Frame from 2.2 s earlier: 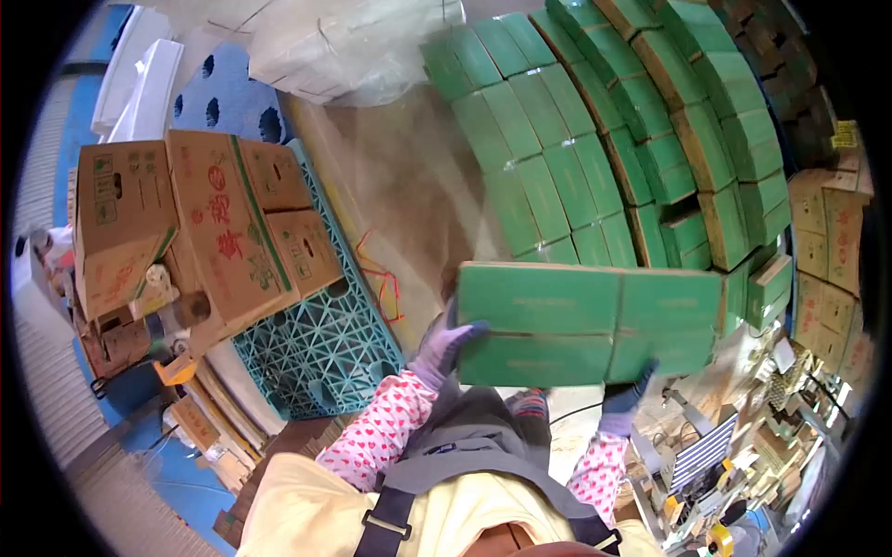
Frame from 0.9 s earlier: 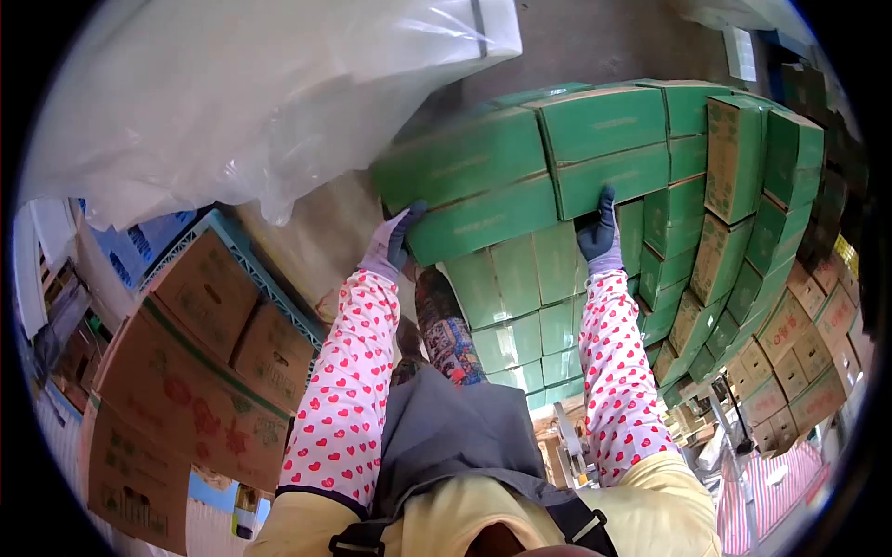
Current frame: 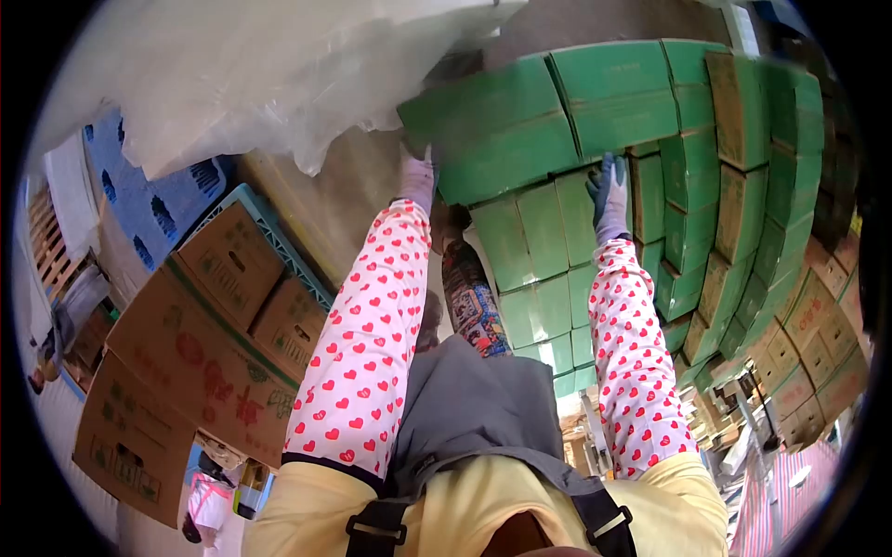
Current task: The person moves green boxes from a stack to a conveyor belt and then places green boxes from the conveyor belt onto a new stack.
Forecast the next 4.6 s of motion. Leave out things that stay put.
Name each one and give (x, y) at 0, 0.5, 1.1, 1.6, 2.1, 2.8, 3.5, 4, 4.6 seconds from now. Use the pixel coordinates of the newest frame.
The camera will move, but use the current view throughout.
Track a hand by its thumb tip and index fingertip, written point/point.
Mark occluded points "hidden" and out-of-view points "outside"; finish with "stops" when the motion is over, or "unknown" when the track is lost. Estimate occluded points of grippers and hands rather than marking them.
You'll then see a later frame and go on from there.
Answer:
green cardboard box: (491, 130) (542, 121) stops
green cardboard box: (616, 97) (663, 121) stops
green cardboard box: hidden hidden (649, 464) (649, 464) (653, 448) (617, 437) (577, 259) (577, 242) (589, 212)
green cardboard box: hidden hidden hidden (643, 463) (645, 463) (656, 433) (677, 209) (680, 206) (662, 177)
left hand: (422, 148)/(408, 142) (412, 350)/(408, 337) (573, 395)/(571, 385) (655, 449)/(657, 437) (661, 446)/(665, 434) (601, 439)/(601, 429) (533, 270)/(534, 252) (538, 255)/(530, 241) (511, 330)/(495, 314)
right hand: (609, 162)/(609, 158) (525, 408)/(529, 401) (533, 449)/(526, 446) (597, 475)/(597, 473) (631, 459)/(632, 455) (630, 447)/(632, 438) (661, 261)/(666, 246) (674, 250)/(685, 236) (570, 350)/(567, 337)

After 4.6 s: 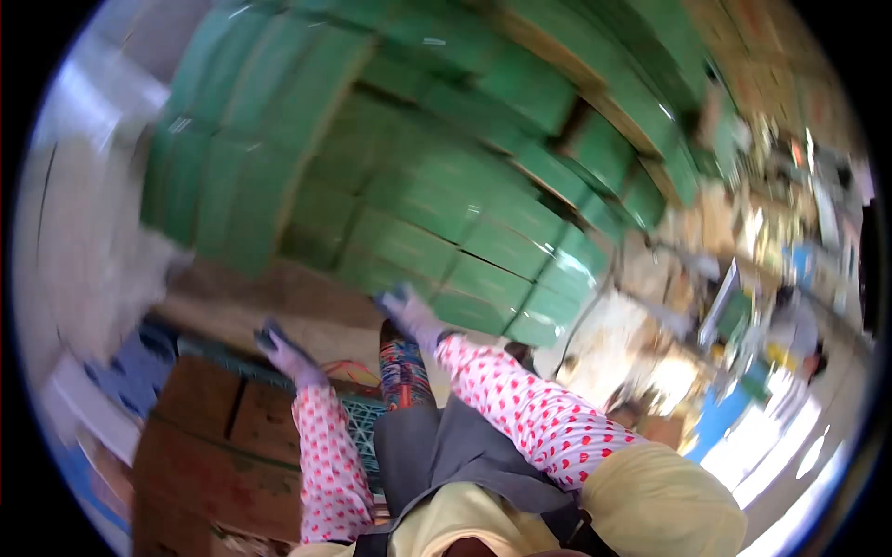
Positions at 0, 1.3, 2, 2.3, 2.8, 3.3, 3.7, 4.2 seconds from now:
green cardboard box: hidden (688, 282) (279, 212) (278, 199) (290, 195) stops
green cardboard box: hidden (721, 300) (331, 92) (330, 92) (340, 81) stops
left hand: (271, 326)/(264, 321) (682, 278)/(655, 244) (263, 252)/(268, 238) (257, 227)/(264, 220) (270, 253)/(266, 269) (588, 285)/(573, 268) (728, 299)/(720, 277) (743, 299)/(732, 278)
right hand: (381, 298)/(400, 283) (707, 314)/(701, 302) (364, 114)/(365, 107) (359, 118)/(358, 109) (412, 299)/(429, 274) (624, 343)/(619, 336) (715, 355)/(708, 350) (722, 331)/(726, 320)

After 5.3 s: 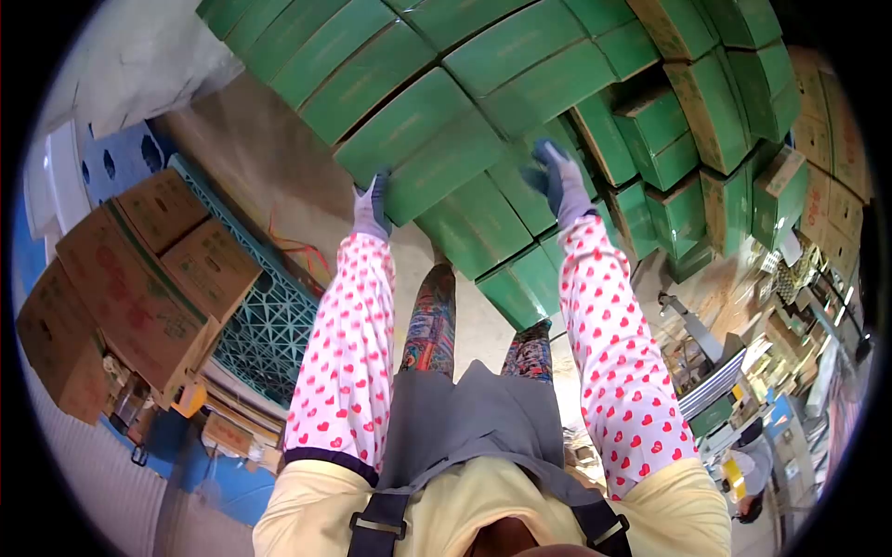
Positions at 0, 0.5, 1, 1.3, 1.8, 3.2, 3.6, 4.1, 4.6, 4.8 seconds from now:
green cardboard box: (530, 67) (547, 84) stops
green cardboard box: hidden (720, 403) (720, 403) (720, 403) (720, 403) (506, 252) (502, 232) (501, 218) stops
green cardboard box: hidden hidden hidden hidden (704, 404) (593, 185) (589, 179) (597, 167) stops
left hand: (384, 172)/(371, 165) (405, 227)/(369, 224) (656, 337)/(656, 317) (704, 351)/(706, 333) (714, 369)/(716, 349) (460, 276)/(452, 267) (469, 248)/(451, 242) (479, 280)/(448, 273) (602, 298)/(592, 279) (641, 328)/(637, 312)
right hand: (543, 142)/(542, 139) (528, 344)/(536, 329) (638, 404)/(631, 394) (651, 429)/(642, 415) (672, 427)/(668, 419) (595, 230)/(588, 216) (584, 210)/(588, 211) (582, 323)/(594, 313) (638, 417)/(634, 410) (631, 418)/(628, 411)

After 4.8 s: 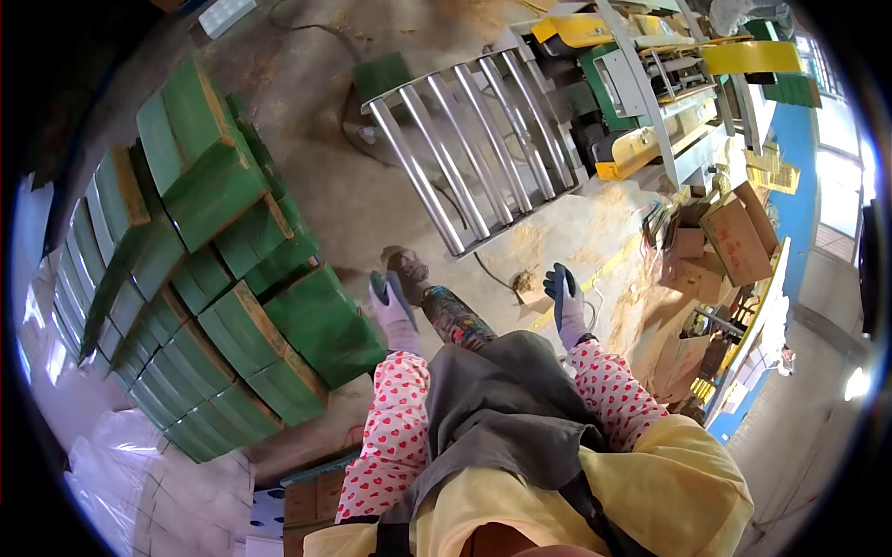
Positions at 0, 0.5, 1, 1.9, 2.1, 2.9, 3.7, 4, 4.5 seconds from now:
green cardboard box: (608, 84) (608, 84) (534, 104) (278, 319) (268, 303) hidden (274, 304) stops
green cardboard box: (382, 79) (382, 79) (382, 79) (382, 79) (382, 79) (386, 88) (376, 240) (379, 379) (348, 356)
left hand: (386, 283)/(374, 276) (356, 328)/(350, 324) (356, 361)/(353, 361) (273, 386)/(271, 386) (254, 333)/(238, 336) (275, 265)/(252, 255) (270, 250)/(249, 239) (279, 350)/(254, 346) (310, 332)/(311, 319)
right hand: (561, 273)/(557, 264) (609, 160)/(585, 166) (548, 145)/(534, 150) (304, 330)/(304, 315) (304, 303)/(309, 289) (387, 103)/(419, 87) (393, 268)/(401, 248) (405, 400)/(409, 364) (371, 259)/(367, 243)

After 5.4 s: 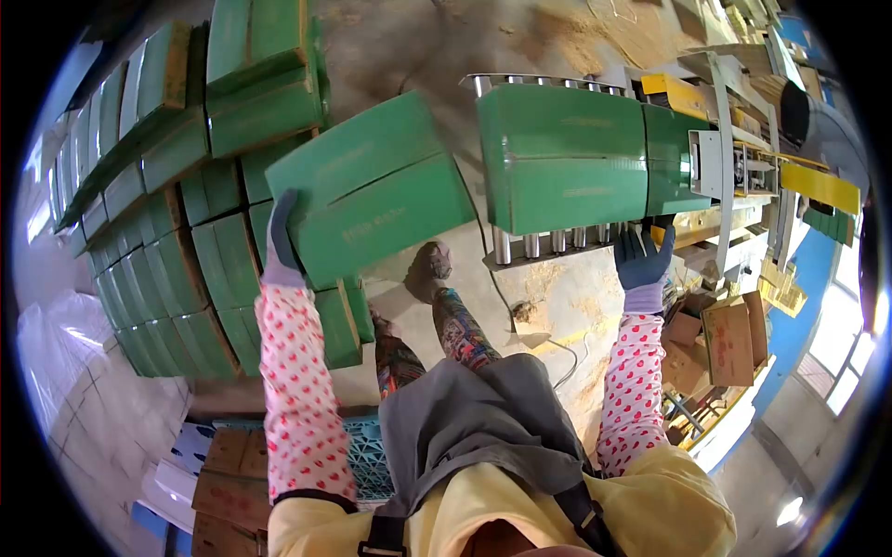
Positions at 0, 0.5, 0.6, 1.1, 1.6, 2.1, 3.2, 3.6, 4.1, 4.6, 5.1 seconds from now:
green cardboard box: (371, 188) (344, 209) (343, 221) (264, 402) (180, 407) (159, 418) (127, 381) (136, 358) stops
green cardboard box: (564, 156) (532, 159) (526, 166) (293, 315) (161, 332) (189, 335) (119, 336) (118, 315) (115, 316) (112, 321) (110, 313)
green cardboard box: (676, 160) (653, 148) (654, 152) (377, 155) (130, 260) (200, 307) (118, 263) (103, 251) (98, 252) (97, 253) (93, 278)
left hand: (288, 195)/(305, 186) (261, 206)/(277, 189) (263, 242)/(263, 208) (228, 428)/(235, 418) (177, 438)/(180, 426) (166, 448)/(168, 435) (137, 408)/(136, 390) (138, 376)/(141, 365) (140, 377)/(144, 371) (134, 377)/(137, 371) (135, 374)/(139, 365)
right hand: (672, 229)/(642, 227) (657, 194)/(639, 181) (656, 196)/(635, 182) (392, 247)/(387, 220) (132, 279)/(135, 265) (206, 344)/(212, 326) (106, 282)/(111, 266) (93, 257)/(89, 233) (94, 260)/(83, 245) (79, 260)/(83, 246) (96, 287)/(89, 277)

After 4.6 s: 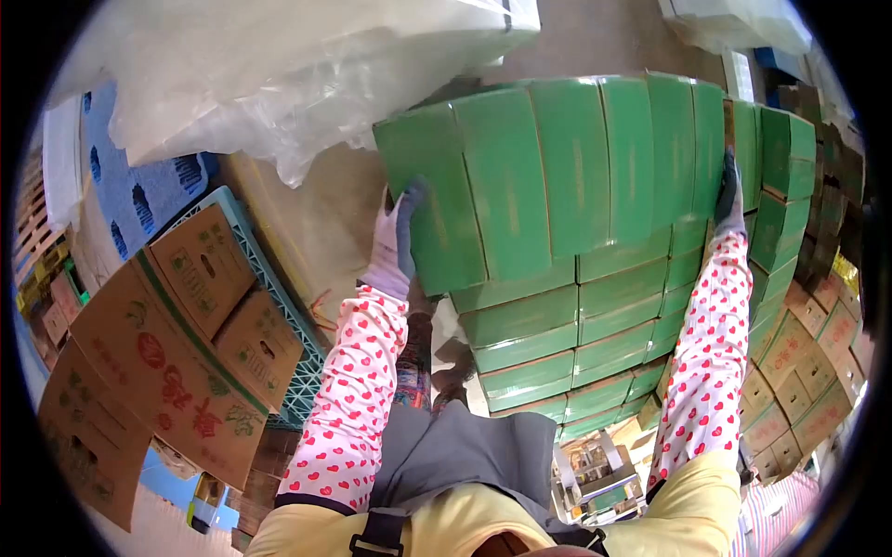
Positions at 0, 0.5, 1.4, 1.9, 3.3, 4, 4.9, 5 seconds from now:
green cardboard box: (464, 191) (465, 179) (466, 140) stops
green cardboard box: (687, 150) (678, 141) (668, 133) stops
green cardboard box: hidden hidden (607, 494) (607, 494) (607, 494) (611, 484) (543, 474) (531, 462)
green cardboard box: hidden hidden hidden hidden hidden (607, 505) (609, 491) (613, 474)
left hand: (413, 188)/(417, 178) (410, 178)/(429, 175) (459, 428)/(454, 417) (506, 480)/(504, 470) (540, 493)/(533, 481) (624, 493)/(621, 488) (528, 513)/(537, 499) (520, 506)/(533, 491)
right hand: (728, 153)/(721, 140) (675, 176)/(695, 155) (507, 480)/(508, 475) (492, 511)/(482, 509) (517, 524)/(508, 518) (573, 519)/(573, 512) (590, 510)/(591, 502) (597, 499)/(597, 491)

